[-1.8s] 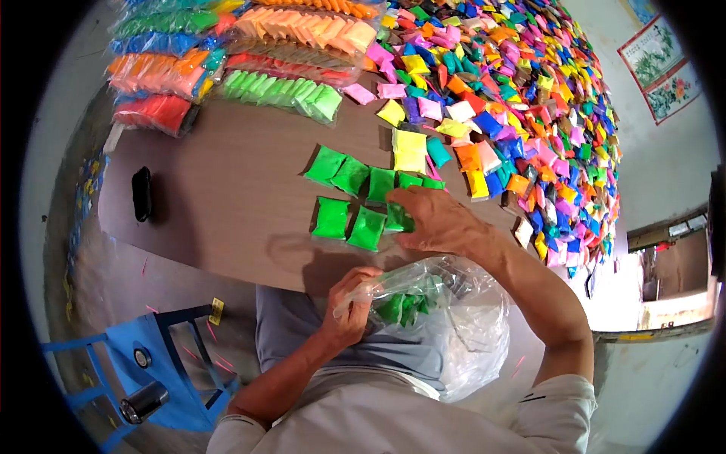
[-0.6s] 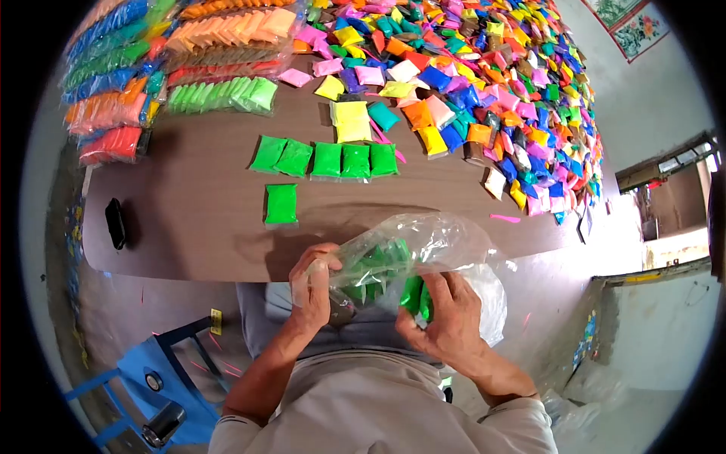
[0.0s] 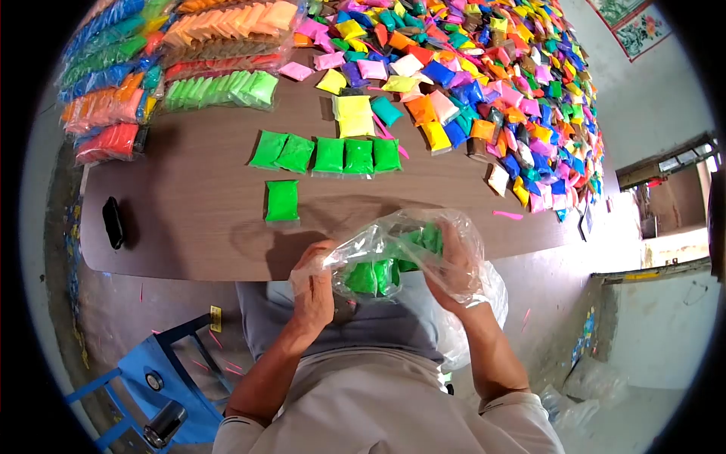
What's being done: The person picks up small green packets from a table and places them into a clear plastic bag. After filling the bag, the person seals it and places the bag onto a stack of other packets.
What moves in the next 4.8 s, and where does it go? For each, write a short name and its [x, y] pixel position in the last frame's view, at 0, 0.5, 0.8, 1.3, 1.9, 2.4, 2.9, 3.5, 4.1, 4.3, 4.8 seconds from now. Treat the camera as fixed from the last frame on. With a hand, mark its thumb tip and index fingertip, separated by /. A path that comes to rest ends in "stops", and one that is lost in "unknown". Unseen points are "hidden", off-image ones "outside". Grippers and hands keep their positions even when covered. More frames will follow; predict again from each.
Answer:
clear plastic bag: [395, 254] [395, 259] [395, 260] [393, 260] [393, 257] [398, 256] [396, 254] [396, 259] [387, 261] [368, 286] [380, 279]
small green packet: [432, 239] [431, 245] [423, 248] [421, 253] [409, 238] [409, 243] [416, 233] [417, 238] hidden hidden hidden
small green packet: [416, 242] [422, 243] [413, 248] [411, 254] [400, 242] [400, 246] [403, 234] [404, 241] hidden hidden hidden
small green packet: [282, 200] [282, 200] [282, 200] [282, 200] [282, 200] [282, 200] [282, 200] [282, 200] [282, 200] [282, 200] [275, 227]
right hand: [428, 257]/[439, 223] [442, 238]/[436, 223] [430, 246]/[424, 234] [420, 267]/[421, 233] [410, 266]/[411, 222] [430, 254]/[424, 235] [413, 245]/[415, 219] [420, 268]/[426, 237] [458, 387]/[426, 370] [328, 255]/[317, 233] [285, 234]/[267, 198]

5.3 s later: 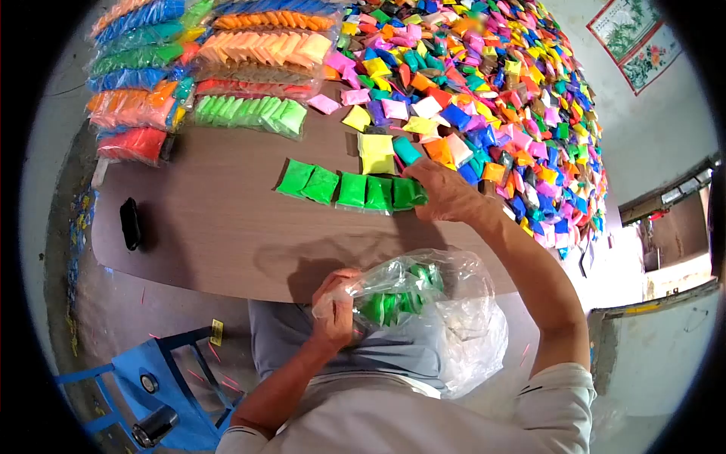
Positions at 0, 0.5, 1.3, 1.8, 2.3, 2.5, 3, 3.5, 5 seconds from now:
small green packet: [419, 193] [435, 177] [460, 327] [450, 265] [438, 262] [428, 266] [437, 266] [440, 270] hidden
small green packet: [420, 199] [427, 177] [452, 316] [441, 270] [430, 278] [421, 271] [430, 274] [430, 275] hidden
left hand: [348, 290]/[357, 286] [345, 285]/[356, 282] [347, 285]/[356, 290] [348, 286]/[359, 285] [348, 283]/[357, 286] [348, 278]/[356, 287] [344, 276]/[355, 280] [340, 276]/[351, 283] [346, 278]/[355, 277]
right hand: [419, 212]/[407, 175] [426, 195]/[419, 167] [445, 330]/[455, 300] [446, 284]/[456, 255] [438, 274]/[444, 269] [435, 262]/[439, 263] [449, 282]/[446, 256] [452, 285]/[447, 254] [434, 302]/[428, 264]

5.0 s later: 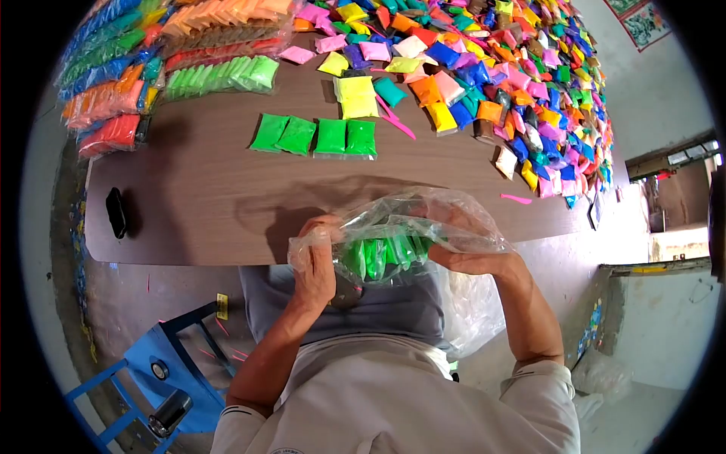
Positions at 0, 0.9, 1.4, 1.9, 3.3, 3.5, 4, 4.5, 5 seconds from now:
small green packet: [361, 137] [361, 137] [361, 137] [361, 137] [343, 125] [470, 157] [455, 286] [457, 228] [468, 228]
small green packet: [331, 136] [331, 136] [331, 136] [331, 136] [329, 130] [439, 153] [441, 273] [443, 225] [448, 217]
right hand: [428, 254]/[418, 210] [453, 276]/[430, 223] [438, 288]/[420, 221] [553, 268]/[536, 267] [351, 146]/[330, 109] [471, 200]/[420, 126] [441, 290]/[452, 249] [461, 246]/[466, 216] [470, 242]/[482, 217]

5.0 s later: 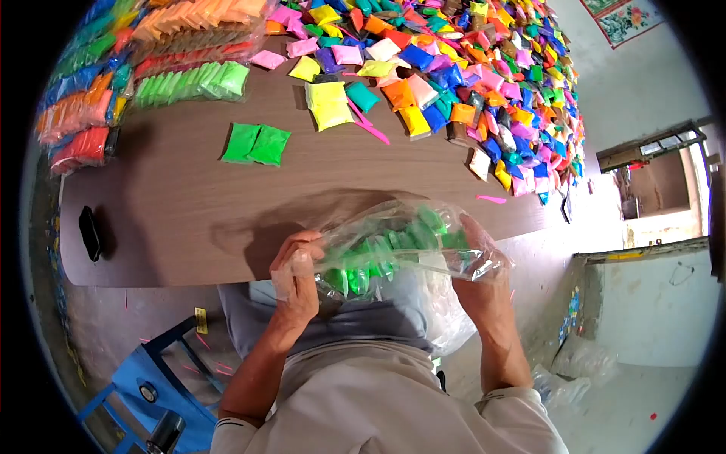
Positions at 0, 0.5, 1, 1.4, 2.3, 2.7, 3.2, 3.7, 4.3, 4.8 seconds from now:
small green packet: [448, 235] [445, 224] [443, 221] [434, 220] [424, 216] hidden hidden hidden hidden hidden
small green packet: [428, 225] [429, 217] [432, 210] [426, 204] [427, 199] [429, 198] hidden hidden hidden hidden
left hand: [306, 251]/[317, 255] [307, 249]/[318, 253] [309, 249]/[318, 252] [308, 252]/[320, 254] [306, 250]/[318, 254] [307, 251]/[319, 256] [307, 251]/[319, 256] [307, 245]/[320, 253] [304, 241]/[319, 242] [302, 240]/[317, 238]
right hand: [450, 248]/[461, 224] [461, 241]/[466, 214] [453, 239]/[460, 220] [450, 239]/[450, 213] [437, 241]/[437, 213] [407, 227]/[414, 198] [412, 225]/[428, 203] [433, 238]/[421, 216] [431, 254]/[415, 225] [442, 242]/[431, 214]

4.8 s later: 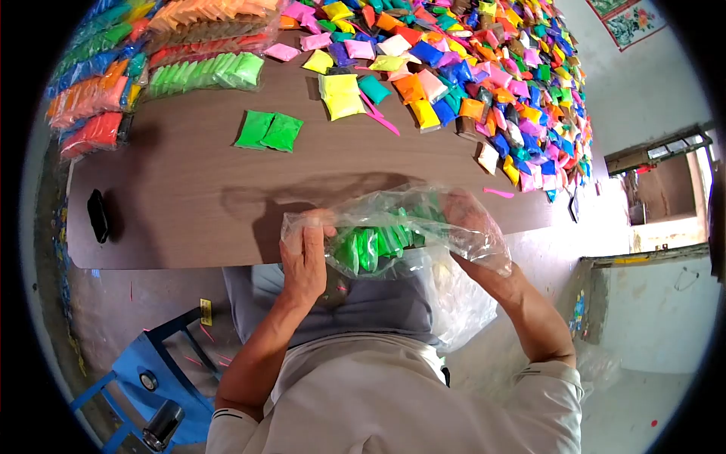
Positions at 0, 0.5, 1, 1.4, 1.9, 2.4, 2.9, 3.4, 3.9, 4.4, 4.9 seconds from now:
small green packet: [282, 133] [282, 133] [282, 133] [282, 133] [282, 133] [282, 133] [280, 132] [314, 107] [416, 270] [392, 258] [380, 254]
right hand: [450, 230]/[440, 201] [450, 231]/[442, 200] [448, 232]/[443, 204] [447, 242]/[438, 211] [453, 248]/[445, 211] [453, 343]/[420, 319] [304, 147]/[307, 134] [313, 105]/[327, 98] [420, 282]/[422, 272] [404, 268]/[411, 267] [393, 266]/[397, 259]

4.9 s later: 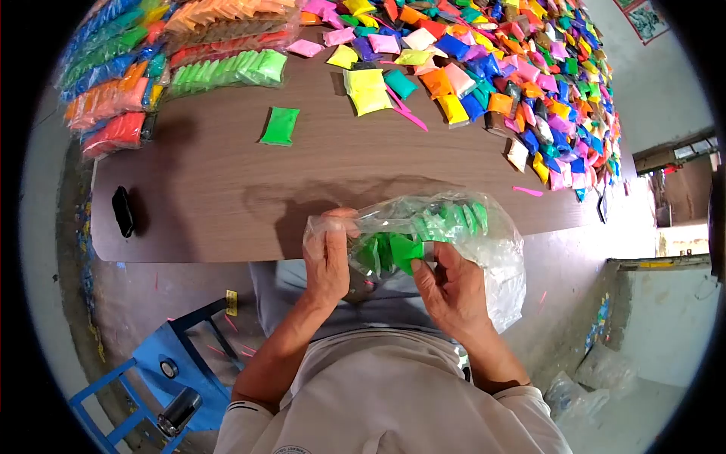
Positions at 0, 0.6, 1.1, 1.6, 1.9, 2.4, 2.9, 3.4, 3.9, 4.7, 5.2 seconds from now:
clear plastic bag: [417, 232] [412, 236] [410, 232] [408, 232] [406, 231] [408, 232] [406, 234] [415, 235] [419, 232] [393, 219] [415, 219]
small green packet: [406, 252] [392, 253] [403, 245] [416, 243] [402, 244] [399, 245] [394, 247] hidden hidden hidden hidden
left hand: [337, 226]/[351, 228] [329, 219]/[347, 218] [329, 223]/[348, 224] [326, 220]/[347, 226] [327, 217]/[348, 227] [328, 219]/[347, 220] [325, 217]/[347, 233] [328, 214]/[350, 229] [328, 209]/[347, 228] [304, 195]/[331, 218] [322, 199]/[347, 224]
right hand: [418, 265]/[423, 259] [408, 260]/[406, 261] [421, 249]/[423, 256] [427, 248]/[435, 236] [413, 256]/[419, 239] [401, 251]/[417, 251] [399, 261]/[401, 252] [460, 252]/[456, 213] [455, 290]/[446, 216] [419, 268]/[403, 196] [455, 249]/[447, 200]

